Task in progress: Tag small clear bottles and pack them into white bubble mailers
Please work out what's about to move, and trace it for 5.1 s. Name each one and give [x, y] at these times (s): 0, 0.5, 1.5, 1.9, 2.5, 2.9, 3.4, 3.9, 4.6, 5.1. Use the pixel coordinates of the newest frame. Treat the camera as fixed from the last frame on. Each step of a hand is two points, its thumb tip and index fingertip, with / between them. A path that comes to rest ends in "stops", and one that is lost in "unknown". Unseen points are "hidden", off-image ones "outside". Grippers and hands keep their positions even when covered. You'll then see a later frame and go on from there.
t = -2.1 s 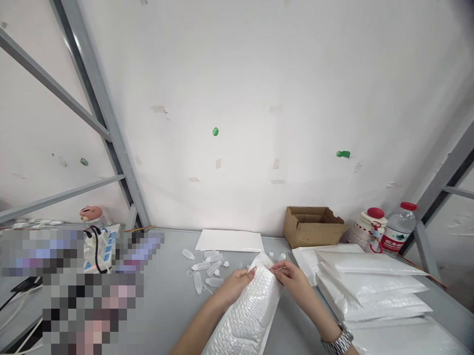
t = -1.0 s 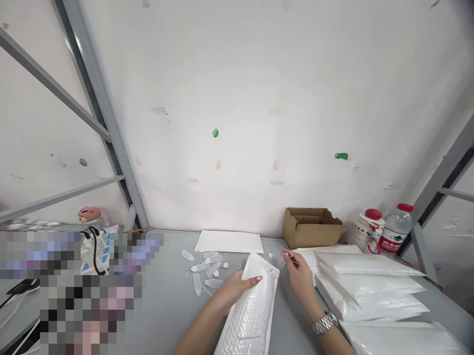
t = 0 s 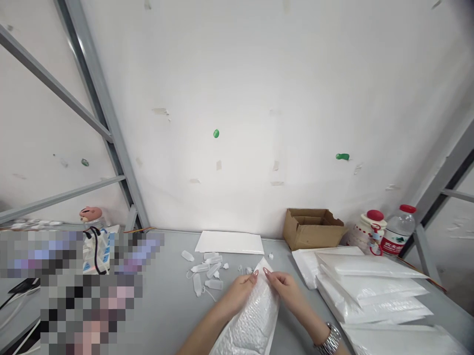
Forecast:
white bubble mailer: [250, 318] [249, 318] [252, 302] [257, 301] [257, 311] [253, 313] [248, 314] [253, 306] [287, 272] [372, 243]
left hand: [260, 271]/[265, 289] [259, 271]/[260, 291] [252, 265]/[251, 260] [261, 274]/[258, 265] [265, 290]/[266, 280] [261, 277]/[262, 277] [252, 263]/[251, 268] [265, 285]/[267, 281] [246, 255]/[253, 262] [244, 256]/[244, 270]
right hand: [265, 270]/[270, 290] [261, 279]/[273, 298] [254, 298]/[244, 298] [254, 299]/[247, 290] [268, 272]/[271, 284] [270, 272]/[262, 269] [266, 274]/[257, 273] [278, 261]/[276, 265] [319, 253]/[313, 253] [382, 277]/[371, 254]

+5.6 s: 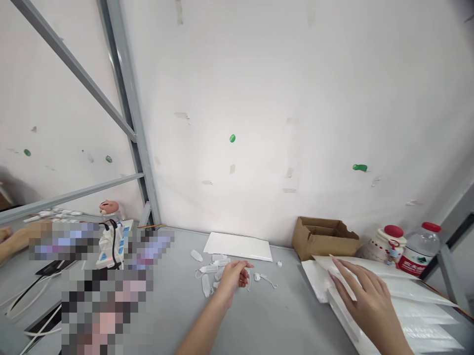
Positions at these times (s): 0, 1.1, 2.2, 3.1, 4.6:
white bubble mailer: [238, 247] [236, 245] [268, 277] [275, 337] [272, 339]
left hand: [249, 260]/[252, 268] [247, 259]/[250, 266] [237, 245]/[245, 247] [282, 346]/[284, 325] [221, 260]/[219, 268]
right hand: [334, 277]/[330, 257] [247, 255]/[245, 244] [276, 267]/[271, 270] [289, 267]/[286, 267] [260, 300]/[257, 305]

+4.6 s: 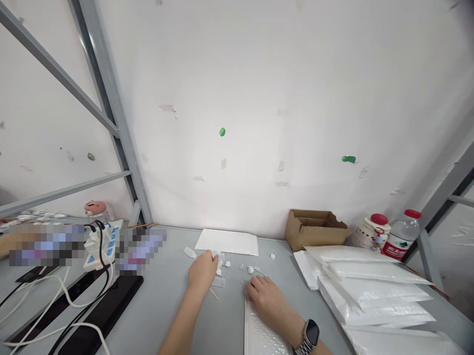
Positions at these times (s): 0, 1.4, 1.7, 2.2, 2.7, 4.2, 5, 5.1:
small clear bottle: hidden hidden [226, 261] [264, 270] [280, 261] [252, 262] [255, 268] [254, 268]
small white tag with string: hidden hidden hidden hidden hidden [232, 250] [249, 261] [249, 260]
left hand: [215, 256]/[213, 263] [199, 248]/[200, 253] [200, 248]/[201, 253] [224, 262]/[224, 260] [243, 269]/[244, 264] [233, 245]/[235, 241] [252, 263]/[251, 255] [253, 265]/[252, 254]
right hand: [254, 292]/[251, 297] [227, 270]/[228, 275] [231, 266]/[234, 271] [266, 267]/[265, 271] [277, 256]/[277, 252] [255, 266]/[252, 262] [255, 268]/[252, 266] [255, 269]/[251, 266]

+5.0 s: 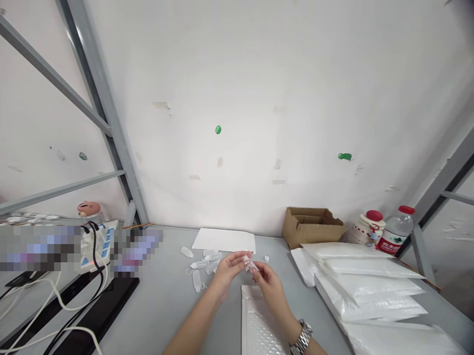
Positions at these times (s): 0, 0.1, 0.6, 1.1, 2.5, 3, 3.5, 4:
left hand: [248, 261]/[248, 253] [250, 263]/[249, 253] [247, 258]/[249, 256] [244, 255]/[247, 256] [245, 256]/[251, 257] [250, 260]/[256, 262] [247, 258]/[252, 258] [247, 259]/[256, 261]
right hand: [252, 267]/[249, 264] [252, 267]/[249, 265] [253, 266]/[247, 265] [252, 268]/[250, 265] [254, 268]/[246, 274] [248, 273]/[248, 282] [252, 275]/[250, 277] [245, 273]/[248, 283]

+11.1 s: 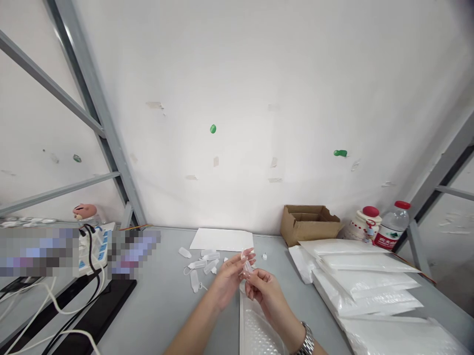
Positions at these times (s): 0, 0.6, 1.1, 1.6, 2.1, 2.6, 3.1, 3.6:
right hand: [246, 271]/[250, 285] [244, 273]/[250, 285] [250, 275]/[248, 278] [247, 267]/[251, 285] [250, 276]/[247, 270] [244, 270]/[246, 282] [248, 269]/[248, 284] [246, 270]/[246, 277]

